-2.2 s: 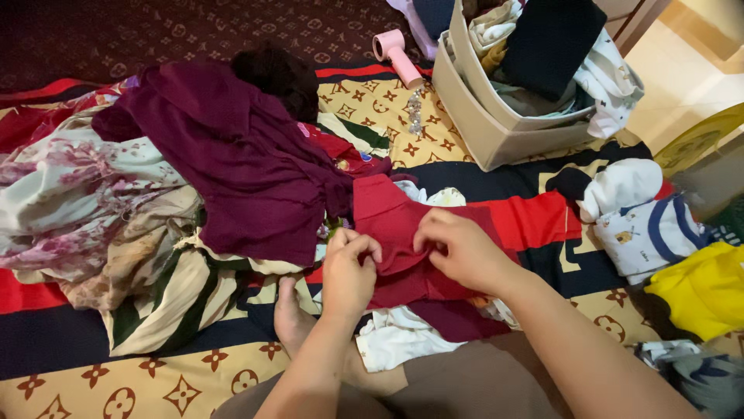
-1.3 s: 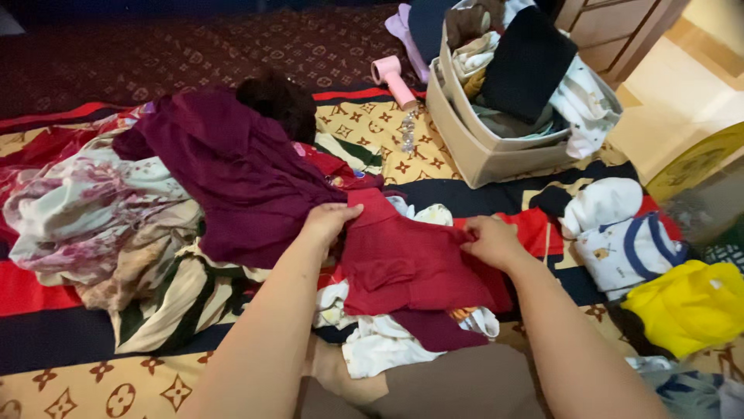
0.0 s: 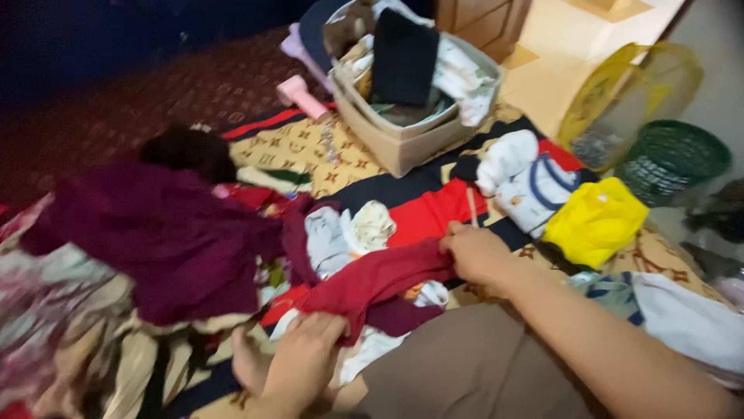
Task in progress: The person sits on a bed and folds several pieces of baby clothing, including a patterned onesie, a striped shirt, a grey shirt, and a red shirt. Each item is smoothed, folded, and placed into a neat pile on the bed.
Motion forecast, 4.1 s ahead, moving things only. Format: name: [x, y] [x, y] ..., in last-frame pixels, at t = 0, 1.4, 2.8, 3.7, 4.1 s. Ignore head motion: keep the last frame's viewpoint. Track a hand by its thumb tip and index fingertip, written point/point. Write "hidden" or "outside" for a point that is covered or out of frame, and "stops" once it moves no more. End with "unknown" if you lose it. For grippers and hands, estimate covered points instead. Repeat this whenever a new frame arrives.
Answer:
small red garment: [378, 279] [371, 267] [356, 279] [369, 276] [352, 301]
left hand: [332, 348]/[338, 336] [296, 277]/[291, 275] [322, 293]/[306, 277] [321, 297]/[322, 294] [327, 321]/[336, 308]
right hand: [454, 261]/[440, 255] [438, 225]/[435, 219] [339, 284]/[343, 271] [431, 240]/[445, 234] [403, 266]/[394, 235]

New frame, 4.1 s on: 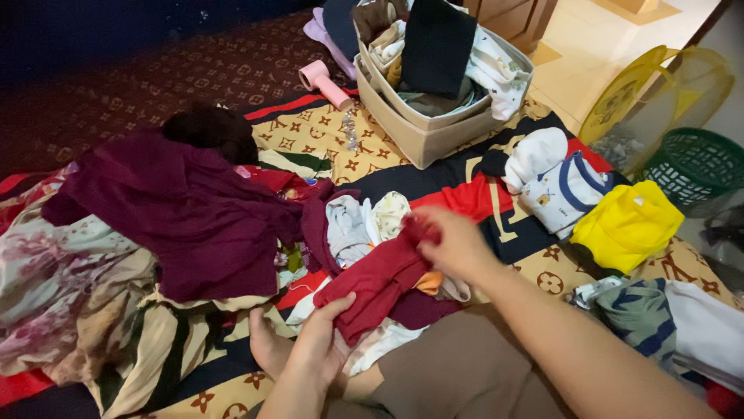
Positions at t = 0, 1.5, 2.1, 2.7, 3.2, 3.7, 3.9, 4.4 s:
small red garment: [378, 279] [462, 233] stops
maroon baby leggings: [418, 310] [368, 294] [282, 266] [377, 334] [387, 365] [356, 317] [380, 307] [461, 322]
left hand: [349, 298]/[357, 287] [333, 256]/[314, 265] [218, 264]/[231, 233] [369, 347]/[283, 318] [347, 341]/[331, 331] [302, 343]/[254, 257] [300, 340]/[269, 286] outside/[141, 316]
right hand: [425, 249]/[418, 218] [387, 255]/[385, 222] [375, 293]/[362, 269] [410, 310]/[389, 298] [411, 359]/[399, 307] [491, 271]/[507, 242] [499, 262]/[492, 222] [698, 174]/outside

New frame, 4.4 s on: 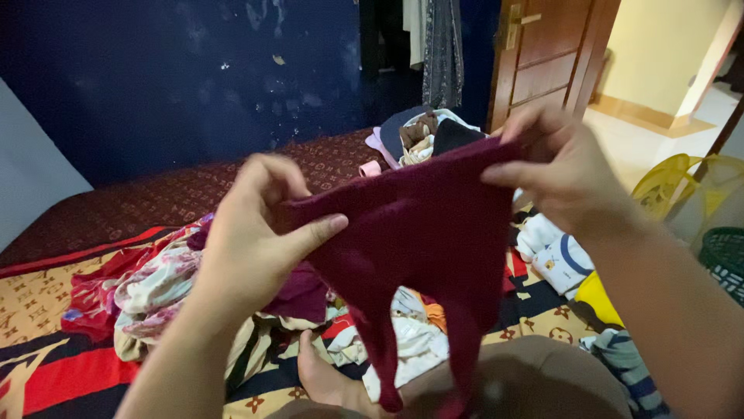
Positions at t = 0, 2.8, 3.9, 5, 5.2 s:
maroon baby leggings: [413, 239] [264, 232] [539, 382] outside outside
left hand: [342, 214]/[311, 188] [179, 100]/[139, 89] outside/[486, 410] outside outside
right hand: [490, 172]/[502, 142] [448, 337]/[435, 312] [596, 291]/[615, 271] outside outside

